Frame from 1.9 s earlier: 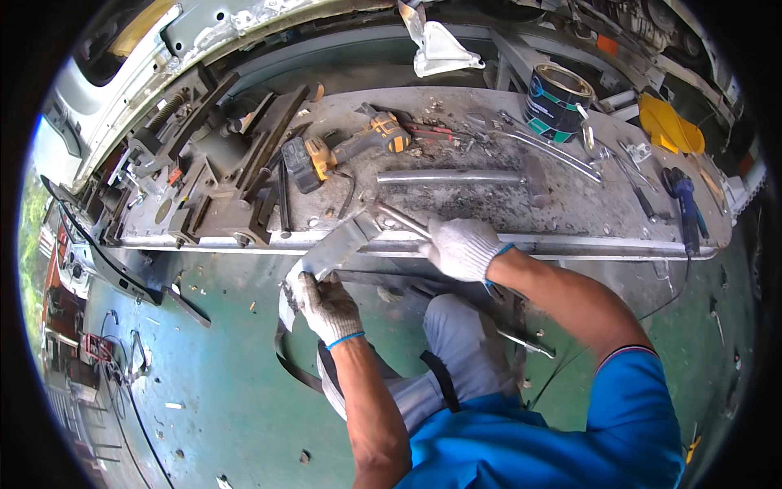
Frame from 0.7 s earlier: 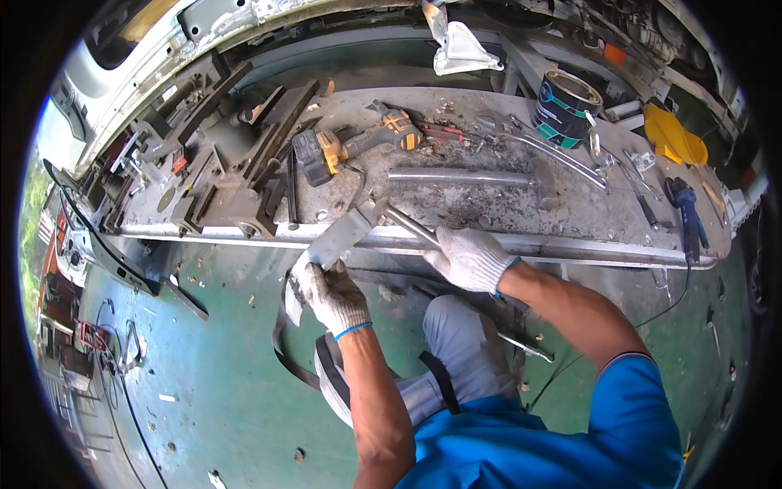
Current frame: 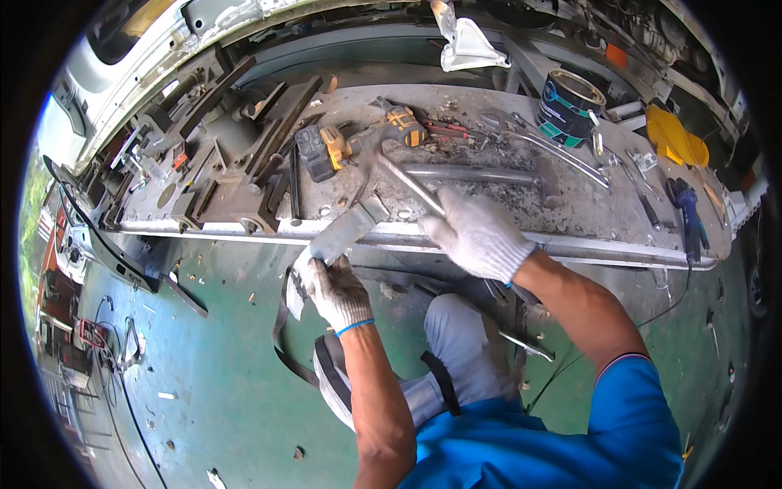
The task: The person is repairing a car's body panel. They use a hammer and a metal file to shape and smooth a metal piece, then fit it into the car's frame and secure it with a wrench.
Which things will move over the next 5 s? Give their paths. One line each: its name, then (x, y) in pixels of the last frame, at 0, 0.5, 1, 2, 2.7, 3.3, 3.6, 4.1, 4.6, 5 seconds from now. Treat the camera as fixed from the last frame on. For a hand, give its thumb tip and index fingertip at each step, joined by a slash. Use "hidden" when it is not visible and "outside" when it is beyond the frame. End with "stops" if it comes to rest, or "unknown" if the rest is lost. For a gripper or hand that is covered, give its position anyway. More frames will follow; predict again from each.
curved gray sheet metal strip: (310, 256) (313, 256) (310, 255) (324, 262) (320, 263) (325, 262) (324, 261) (324, 260) (330, 270) (327, 270)
hammer with steel handle: (424, 196) (435, 196) (442, 211) (430, 221) (431, 198) (429, 207) (423, 189) (424, 191) (420, 164) (413, 213)
left hand: (311, 262)/(308, 252) (312, 262)/(310, 252) (309, 263)/(310, 251) (318, 252)/(321, 254) (299, 271)/(267, 251) (303, 272)/(272, 246) (302, 267)/(274, 244) (301, 271)/(273, 248) (308, 282)/(275, 257) (302, 276)/(272, 254)
right hand: (428, 225)/(446, 208) (438, 228)/(453, 214) (446, 236)/(464, 227) (436, 246)/(450, 231) (440, 221)/(456, 209) (429, 212)/(451, 205) (430, 209)/(450, 203) (431, 216)/(443, 202) (425, 197)/(442, 184) (420, 217)/(436, 204)

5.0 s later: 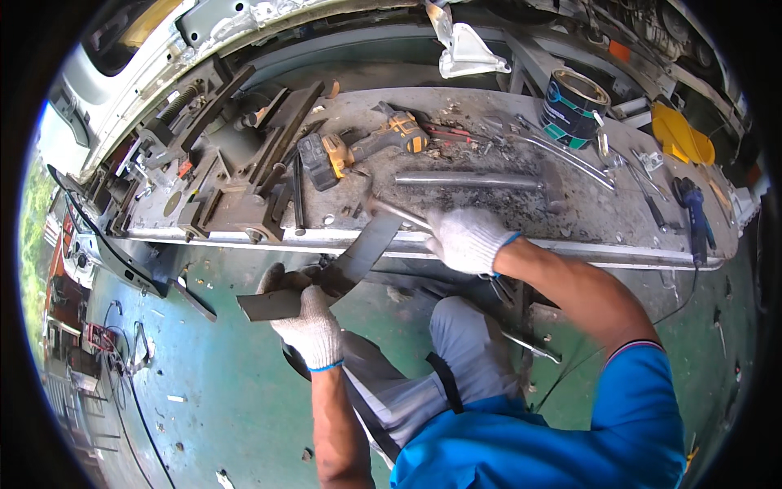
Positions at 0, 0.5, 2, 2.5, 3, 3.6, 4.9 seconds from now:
curved gray sheet metal strip: (331, 279) (332, 278) (349, 292) (353, 303) (327, 291) (329, 281) (337, 276)
hammer with steel handle: (415, 221) (422, 192) (429, 227) (439, 199) (436, 204) (450, 202) (420, 207)
left hand: (307, 286)/(277, 264) (302, 283)/(277, 264) (338, 313)/(297, 298) (352, 316)/(303, 316) (303, 296)/(278, 292) (293, 299)/(298, 297) (321, 291)/(286, 277)
right hand: (422, 225)/(438, 212) (432, 221)/(449, 205) (442, 250)/(451, 229) (445, 229)/(460, 216) (441, 232)/(455, 219) (449, 224)/(459, 217) (432, 236)/(446, 218)

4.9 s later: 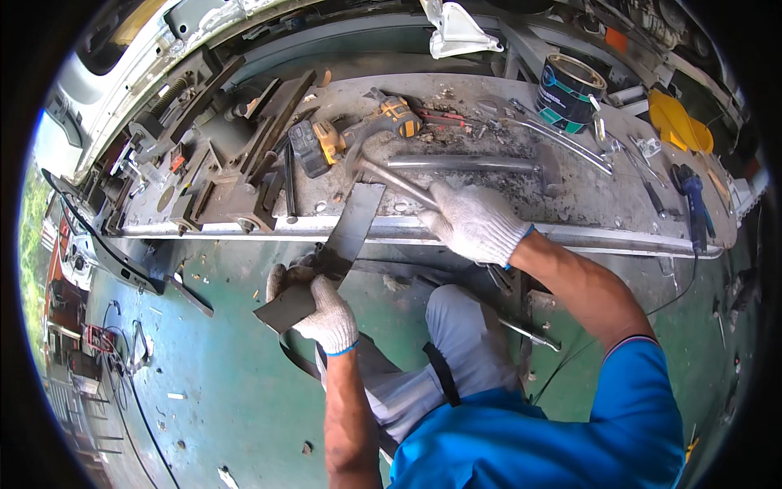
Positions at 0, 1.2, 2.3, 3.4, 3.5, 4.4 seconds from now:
curved gray sheet metal strip: (330, 264) (348, 312) (388, 321) (339, 263) (334, 259) (324, 268)
hammer with steel handle: (413, 191) (459, 172) (468, 181) (427, 181) (421, 180) (420, 178)
left hand: (314, 280)/(278, 266) (312, 310)/(287, 279) (351, 281)/(353, 266) (352, 265)/(358, 263) (343, 267)/(353, 256) (339, 250)/(338, 261)
right hand: (426, 221)/(440, 203) (487, 187)/(482, 163) (432, 352)/(429, 337) (441, 204)/(446, 180) (432, 202)/(440, 179) (429, 202)/(442, 189)

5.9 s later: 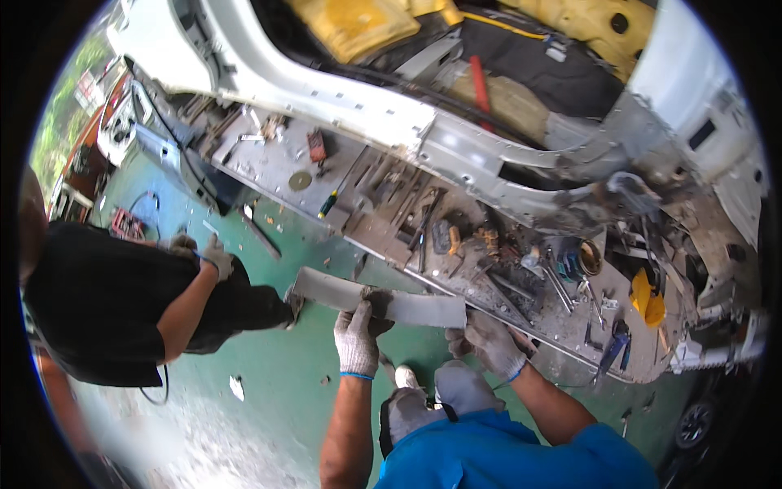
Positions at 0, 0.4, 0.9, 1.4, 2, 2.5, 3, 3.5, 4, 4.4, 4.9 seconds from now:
curved gray sheet metal strip: (379, 302) (439, 251) (499, 195) (538, 173) (558, 182) (570, 186) (572, 186) (575, 186) (576, 176) (574, 174) (566, 182)
left hand: (366, 302)/(370, 292) (423, 260)/(425, 250) (478, 217)/(486, 222) (519, 196)/(534, 157) (548, 199)/(561, 164) (557, 204)/(570, 169) (559, 203)/(572, 173) (561, 205)/(576, 177) (562, 201)/(577, 178) (560, 202)/(572, 168) (538, 213)/(550, 189)
right hand: (468, 325)/(452, 322) (506, 270)/(499, 265) (563, 209)/(555, 216) (583, 188)/(576, 202) (604, 195)/(605, 205) (580, 226)/(581, 232) (575, 211)/(581, 215) (583, 206)/(597, 206) (597, 179)/(597, 166) (605, 183)/(600, 171) (609, 188)/(605, 178)

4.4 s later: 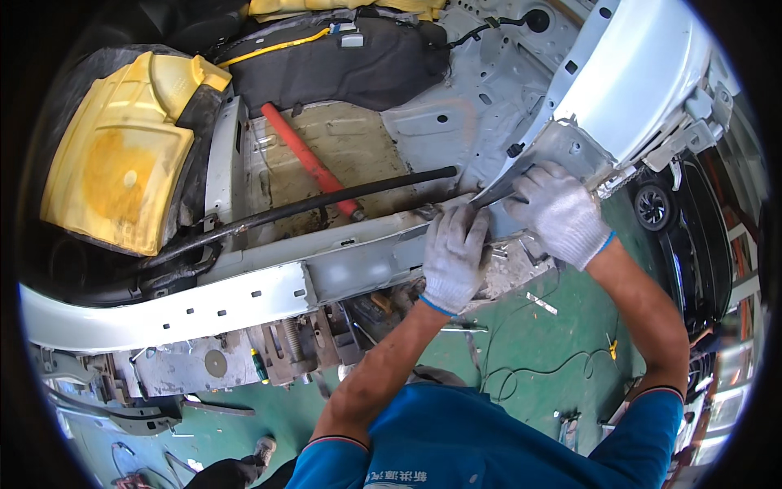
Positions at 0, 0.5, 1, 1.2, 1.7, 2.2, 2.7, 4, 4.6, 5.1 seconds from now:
curved gray sheet metal strip: (489, 220) (479, 225) (478, 228) (478, 229) (485, 223) (484, 225) (479, 225) (463, 224) (469, 223) (471, 223)
left hand: (485, 249)/(484, 216) (464, 265)/(465, 239) (461, 267)/(463, 241) (470, 279)/(465, 253) (481, 254)/(477, 223) (480, 258)/(478, 233) (461, 273)/(451, 247) (446, 258)/(442, 229) (451, 260)/(458, 232) (447, 261)/(458, 235)
right hand: (531, 217)/(518, 203) (534, 215)/(523, 203) (532, 214)/(518, 202) (529, 212)/(518, 201) (524, 212)/(520, 205) (527, 215)/(525, 209) (521, 207)/(516, 204) (479, 233)/(482, 246) stops

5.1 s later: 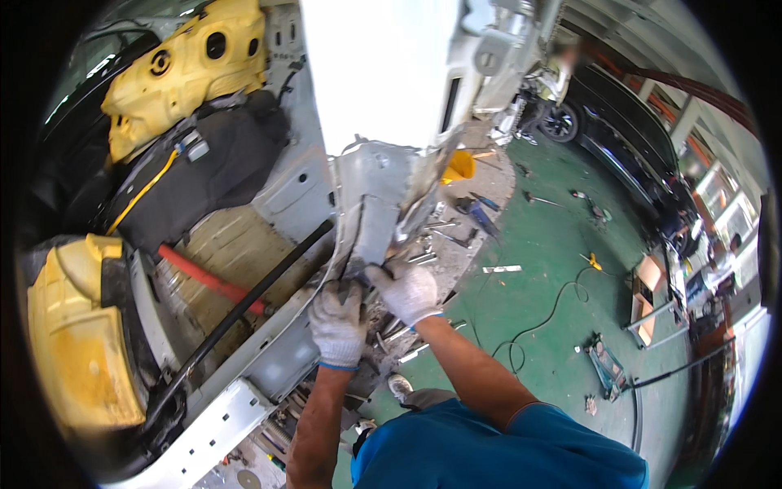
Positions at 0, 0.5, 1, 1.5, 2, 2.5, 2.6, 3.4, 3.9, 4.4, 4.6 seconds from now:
left hand: (361, 308)/(354, 283) (387, 339)/(377, 322) (348, 319)/(356, 317) (343, 318)/(350, 314) (341, 319)/(348, 316) (338, 318)/(346, 320) (338, 317)/(346, 319) (341, 318)/(348, 316) (355, 326)/(350, 318) (353, 321)/(346, 305) (361, 317)/(354, 301)
right hand: (368, 270)/(385, 279) (382, 270)/(388, 281) (385, 267)/(389, 275) (381, 266)/(388, 275) (374, 269)/(383, 280) (372, 269)/(390, 277) (371, 270)/(390, 278) (381, 260)/(389, 262) stops

